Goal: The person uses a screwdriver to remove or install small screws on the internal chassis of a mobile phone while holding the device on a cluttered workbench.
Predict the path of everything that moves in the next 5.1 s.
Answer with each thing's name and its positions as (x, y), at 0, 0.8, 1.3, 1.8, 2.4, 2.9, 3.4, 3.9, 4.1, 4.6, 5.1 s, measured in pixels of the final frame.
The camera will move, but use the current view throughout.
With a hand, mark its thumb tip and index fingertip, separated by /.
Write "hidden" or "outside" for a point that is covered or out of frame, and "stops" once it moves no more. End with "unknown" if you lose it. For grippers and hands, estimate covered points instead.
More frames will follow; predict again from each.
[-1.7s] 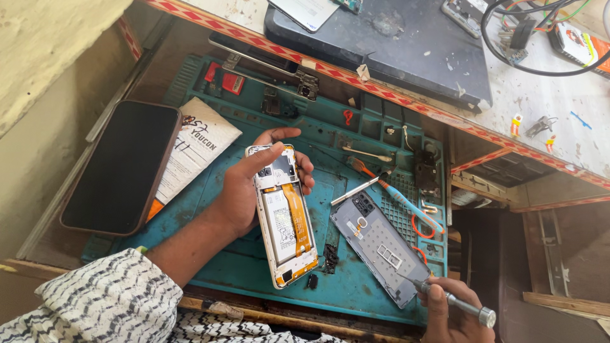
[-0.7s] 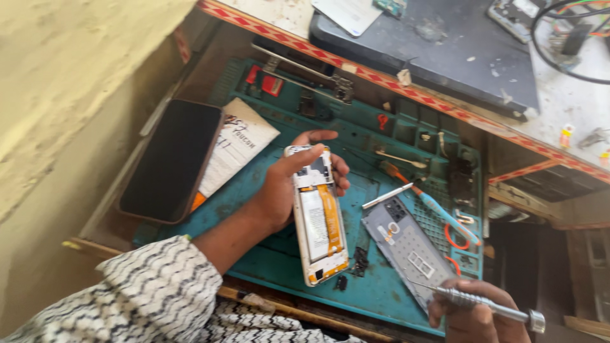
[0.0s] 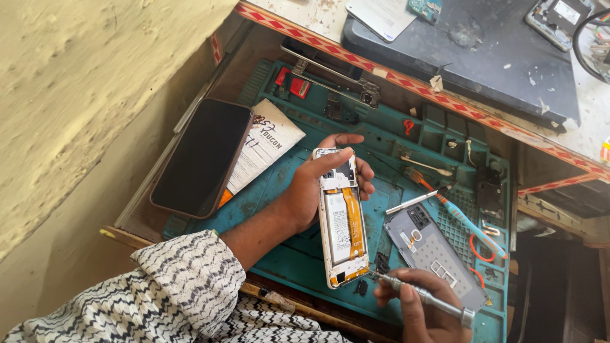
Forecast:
silver precision screwdriver: (421, 294) (420, 297) (420, 299) (419, 295) (422, 287) (422, 288) (414, 266) (408, 270) stops
right hand: (408, 284)/(403, 275) (403, 288)/(398, 278) (403, 289)/(398, 278) (402, 286)/(396, 276) (408, 278)/(400, 268) (409, 278)/(401, 272) (393, 269)/(438, 238) (421, 273)/(422, 260) (413, 280)/(418, 264) (407, 278)/(409, 258) (399, 282)/(409, 269)

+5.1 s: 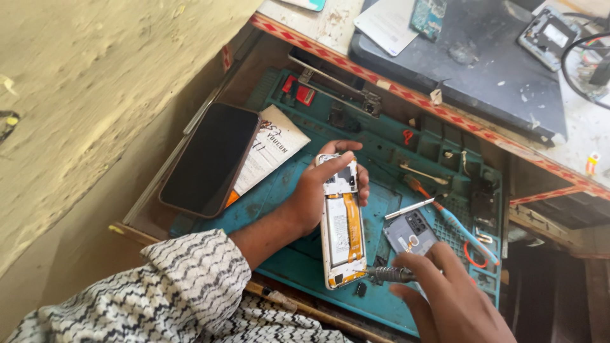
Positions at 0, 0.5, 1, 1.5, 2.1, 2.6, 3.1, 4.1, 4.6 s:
silver precision screwdriver: (404, 275) (403, 280) (498, 326) (500, 338) (500, 333) (496, 331) (502, 341) (402, 272) (404, 271)
left hand: (346, 153)/(358, 146) (344, 155)/(356, 148) (348, 161)/(357, 148) (352, 157)/(364, 146) (353, 158)/(364, 147) (353, 158)/(364, 146) (351, 159)/(360, 146) (334, 143)/(366, 138) (334, 142)/(363, 140)
right hand: (397, 283)/(407, 271) (388, 286)/(402, 267) (502, 327)/(477, 301) (482, 323)/(485, 317) (489, 319)/(483, 311) (481, 313)/(478, 307) (487, 329)/(480, 314) (391, 265)/(387, 265) (390, 268)/(388, 264)

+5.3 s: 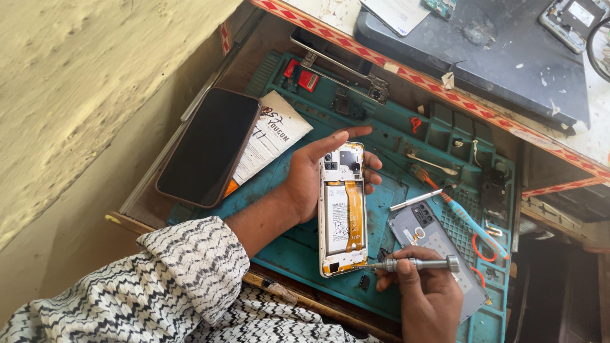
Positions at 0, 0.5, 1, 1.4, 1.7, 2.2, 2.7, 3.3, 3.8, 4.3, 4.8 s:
silver precision screwdriver: (414, 265) (411, 269) (404, 277) (401, 274) (402, 275) (399, 274) (401, 293) (515, 327) (532, 342) (428, 264) (422, 262)
right hand: (403, 260)/(397, 256) (398, 272)/(428, 252) (415, 278)/(420, 269) (408, 281)/(414, 268) (409, 277)/(416, 269) (399, 283)/(414, 277) (385, 295)/(392, 275) (510, 316)/(502, 305) (517, 322)/(505, 310) (433, 257)/(415, 254) (427, 253)/(409, 253)

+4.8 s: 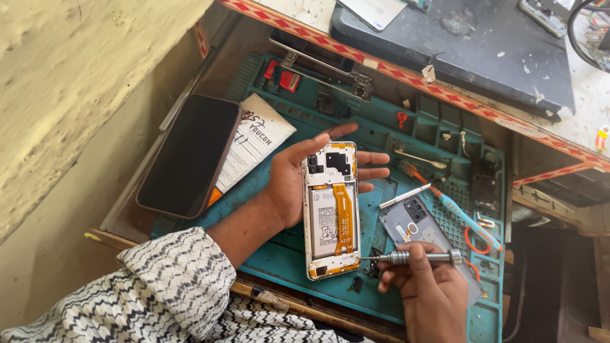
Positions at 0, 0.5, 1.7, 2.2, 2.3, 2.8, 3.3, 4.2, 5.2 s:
silver precision screwdriver: (416, 257) (413, 249) (422, 264) (418, 268) (414, 273) (408, 262) (403, 254) (402, 258) (521, 280)
left hand: (324, 133)/(359, 126) (319, 134)/(373, 120) (319, 132)/(360, 125) (319, 133)/(356, 127) (320, 133)/(353, 128) (323, 136)/(348, 131) stops
right hand: (420, 248)/(402, 249) (420, 237)/(400, 245) (420, 254)/(407, 252) (404, 258)/(400, 251) (394, 265)/(410, 248) (420, 267)/(423, 252) (402, 257)/(409, 245) (403, 258)/(415, 254) (513, 276)/(487, 251)

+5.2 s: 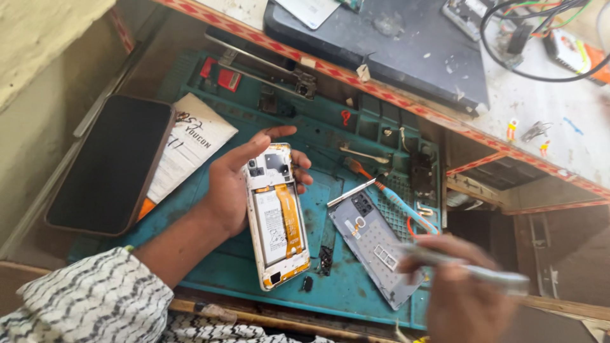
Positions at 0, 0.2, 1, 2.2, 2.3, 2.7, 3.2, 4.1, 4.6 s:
silver precision screwdriver: (457, 266) (470, 281) (450, 308) (464, 305) (461, 303) (491, 333) (453, 328) (446, 321) (450, 319)
right hand: (451, 264)/(429, 242) (470, 269)/(449, 264) (442, 301)/(432, 286) (474, 325)/(458, 279) (481, 330)/(460, 283) (498, 321)/(474, 319) (448, 315)/(439, 302) (442, 308)/(435, 300) (442, 307)/(433, 300)

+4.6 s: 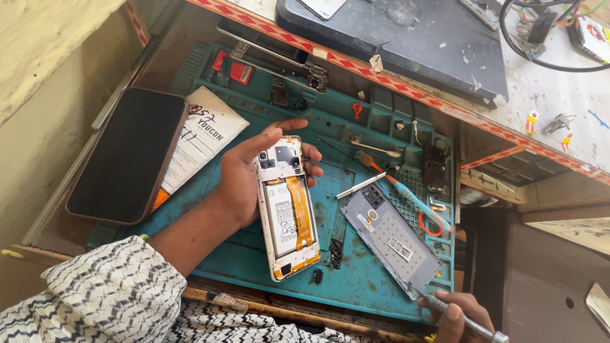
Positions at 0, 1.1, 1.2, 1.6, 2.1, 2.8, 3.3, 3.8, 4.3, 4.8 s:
silver precision screwdriver: (460, 317) (339, 298) (340, 300) (340, 300) (400, 212) (374, 211) (376, 217) (386, 212) (377, 220) (370, 225)
left hand: (273, 130)/(303, 126) (279, 136)/(305, 132) (280, 136)/(305, 132) (279, 136)/(305, 132) (285, 140)/(314, 133) (284, 138)/(316, 132) (283, 139)/(317, 135) stops
right hand: (452, 306)/(443, 299) (327, 290)/(319, 272) (325, 291)/(317, 274) (326, 292)/(314, 276) (384, 208)/(385, 191) (357, 213)/(354, 193) (358, 217)/(354, 199) (371, 209)/(369, 189) (358, 218)/(358, 201) (353, 222)/(353, 202)

